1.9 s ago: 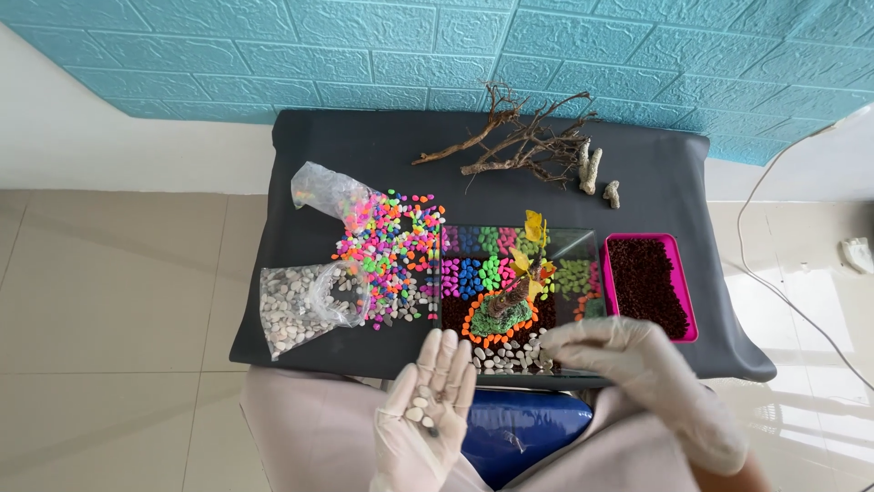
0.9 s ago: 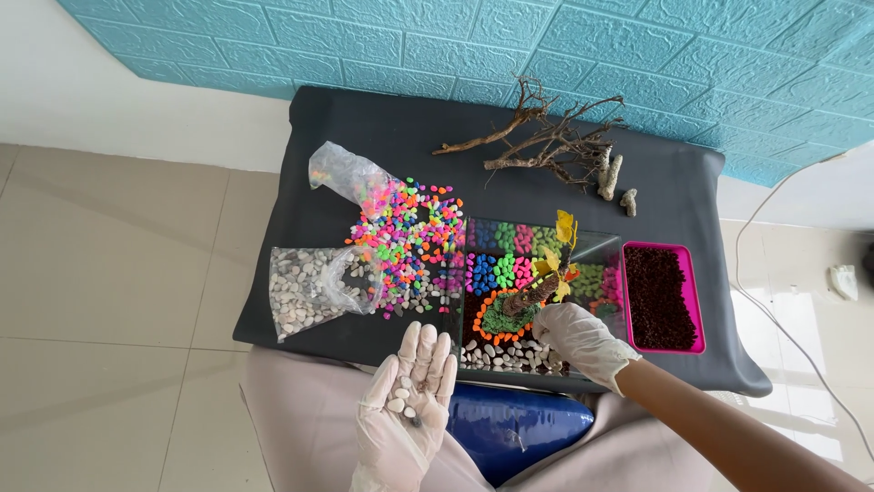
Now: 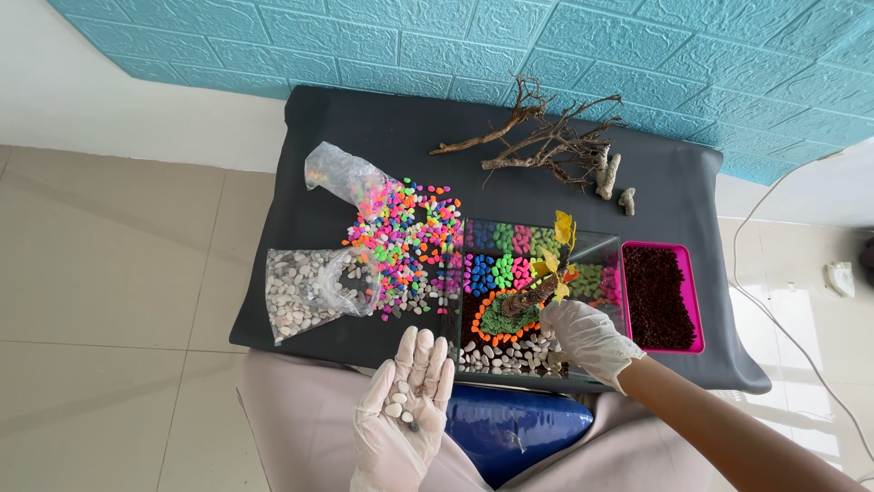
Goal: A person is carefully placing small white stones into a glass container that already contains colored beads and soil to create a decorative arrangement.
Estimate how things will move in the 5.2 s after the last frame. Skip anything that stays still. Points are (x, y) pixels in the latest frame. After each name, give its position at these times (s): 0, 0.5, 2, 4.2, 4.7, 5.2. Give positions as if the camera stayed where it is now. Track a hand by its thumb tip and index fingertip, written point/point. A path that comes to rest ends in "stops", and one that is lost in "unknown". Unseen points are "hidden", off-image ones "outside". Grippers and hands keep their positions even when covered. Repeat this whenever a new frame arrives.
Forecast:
left hand: (390, 363)/(413, 332) (391, 363)/(415, 333) (403, 365)/(428, 336) (414, 403)/(441, 375) (425, 398)/(456, 372) (432, 392)/(463, 371)
right hand: (559, 330)/(548, 335) (588, 322)/(573, 319) (559, 341)/(523, 337) unknown

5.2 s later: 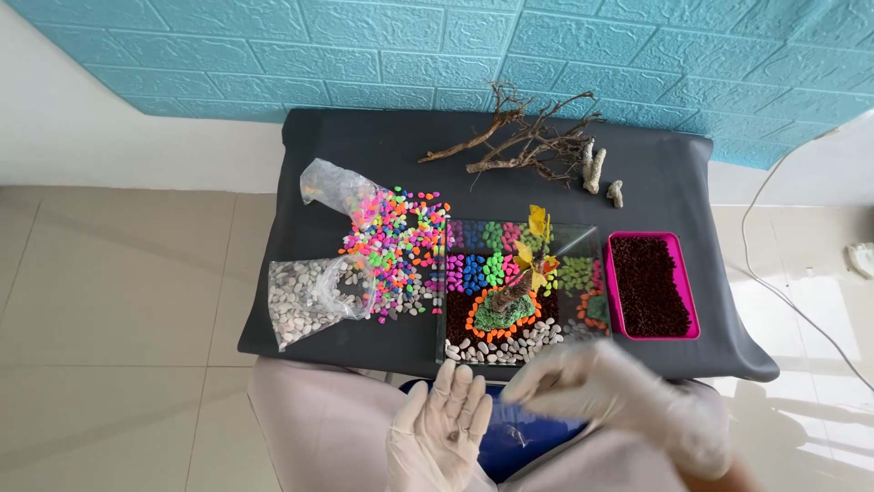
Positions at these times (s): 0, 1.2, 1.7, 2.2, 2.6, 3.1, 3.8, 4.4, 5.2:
left hand: (422, 387)/(452, 366) (393, 390)/(419, 365) (397, 390)/(423, 366) (399, 389)/(424, 367) (398, 390)/(424, 368) (403, 390)/(430, 367) (410, 392)/(438, 369) (415, 390)/(444, 369) (417, 394)/(445, 373)
right hand: (521, 408)/(507, 400) (537, 343)/(542, 340) (544, 338)/(547, 334) (533, 345)/(535, 346) (561, 312)/(556, 316) (559, 319)/(561, 318) (577, 302)/(575, 321) (563, 318)/(556, 320) (570, 303)/(568, 324)

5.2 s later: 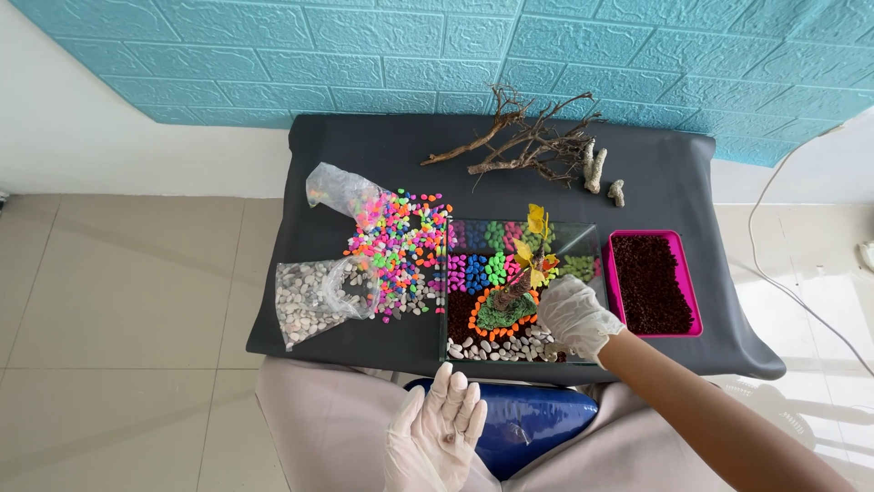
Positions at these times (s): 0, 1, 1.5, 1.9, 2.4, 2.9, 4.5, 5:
left hand: (420, 390)/(447, 370) (414, 394)/(442, 371) (421, 396)/(453, 368) (464, 407)/(521, 373) (452, 428)/(482, 407) (353, 276)/(360, 270) (356, 280)/(365, 278) (368, 294)/(363, 271)
right hand: (571, 300)/(570, 320) (564, 285)/(558, 305) (572, 295)/(555, 307) (511, 483)/(492, 453) outside/(494, 482) (396, 289)/(389, 281) (572, 346)/(558, 327) (579, 349)/(564, 331)

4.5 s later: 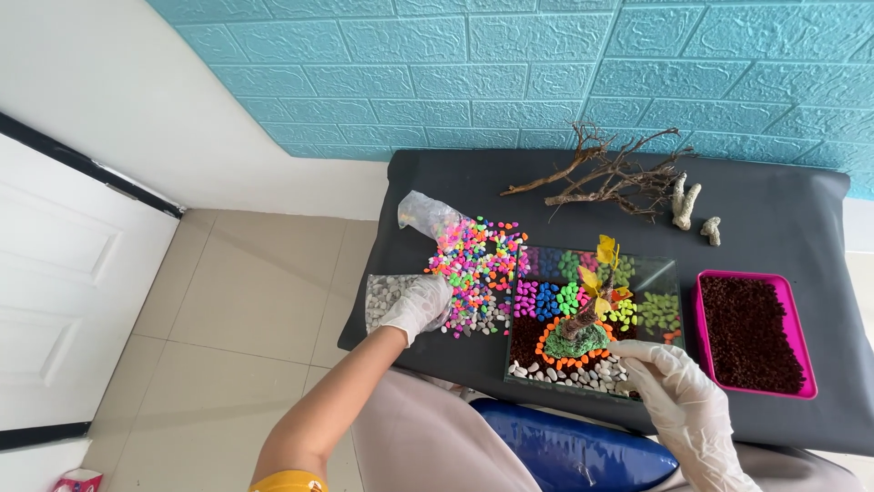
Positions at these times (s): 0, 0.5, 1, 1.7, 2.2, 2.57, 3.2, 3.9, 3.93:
handful of small white stones: hidden hidden hidden (485, 356) (544, 396) (554, 398) (532, 390) (504, 381) (504, 381)
left hand: (432, 293)/(440, 292) (441, 305)/(439, 285) (445, 288)/(440, 294) (480, 345)/(478, 357) (538, 359)/(537, 389) (539, 360)/(555, 368) (509, 350)/(541, 316) (490, 352)/(514, 321) (490, 353)/(514, 321)
right hand: (628, 368)/(614, 347) (635, 373)/(621, 352) (635, 374)/(622, 353) (614, 377)/(597, 359) (564, 406)/(554, 377) (606, 410)/(615, 391) (532, 427)/(509, 391) (491, 425)/(491, 379) (490, 426)/(490, 380)

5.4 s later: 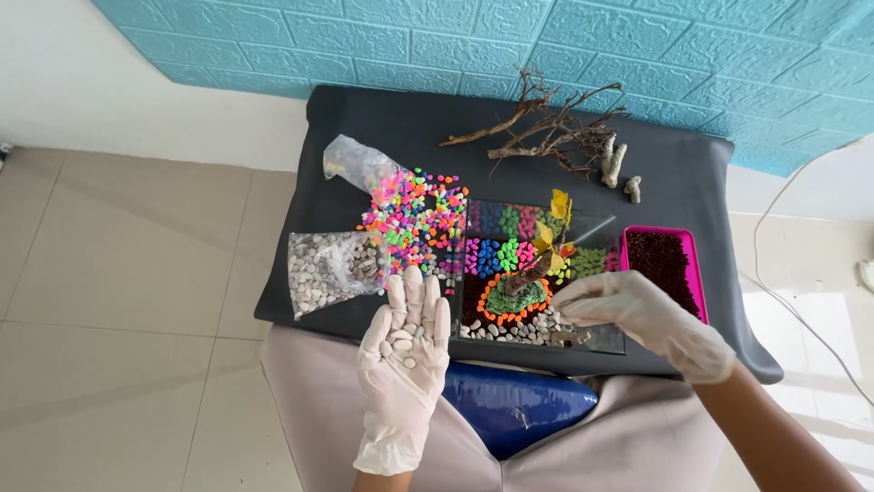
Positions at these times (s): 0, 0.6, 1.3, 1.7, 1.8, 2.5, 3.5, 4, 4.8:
handful of small white stones: (402, 343) (418, 349) (429, 348) (429, 350) (429, 350) (425, 353) hidden hidden hidden
left hand: (389, 310)/(399, 282) (405, 312)/(418, 284) (416, 312)/(431, 290) (418, 314)/(432, 292) (418, 315)/(432, 292) (416, 315)/(430, 290) (426, 307)/(456, 263) (417, 307)/(435, 277) (448, 279)/(482, 252)
right hand: (564, 312)/(551, 306) (540, 332)/(525, 340) (534, 338)/(533, 332) (531, 332)/(522, 328) (532, 328)/(525, 326) (529, 335)/(538, 334) (448, 384)/(425, 368) unknown

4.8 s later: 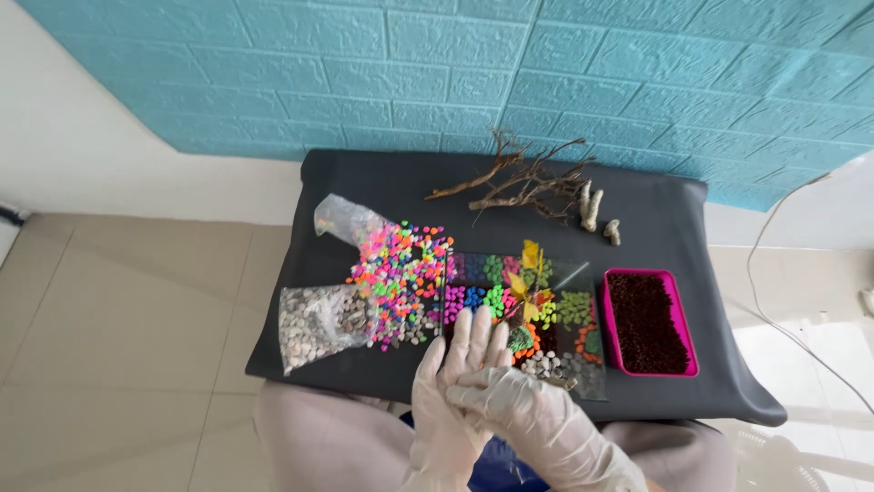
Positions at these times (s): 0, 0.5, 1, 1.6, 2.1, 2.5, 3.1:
left hand: (436, 341)/(470, 311) (451, 336)/(487, 312) (411, 319)/(439, 292) (426, 313)/(453, 290) (430, 313)/(458, 284) stops
right hand: (475, 410)/(447, 400) (488, 397)/(474, 380) (527, 370)/(521, 365) (511, 386)/(501, 386) (502, 386)/(494, 380) (507, 383)/(498, 372) (505, 376)/(499, 376)

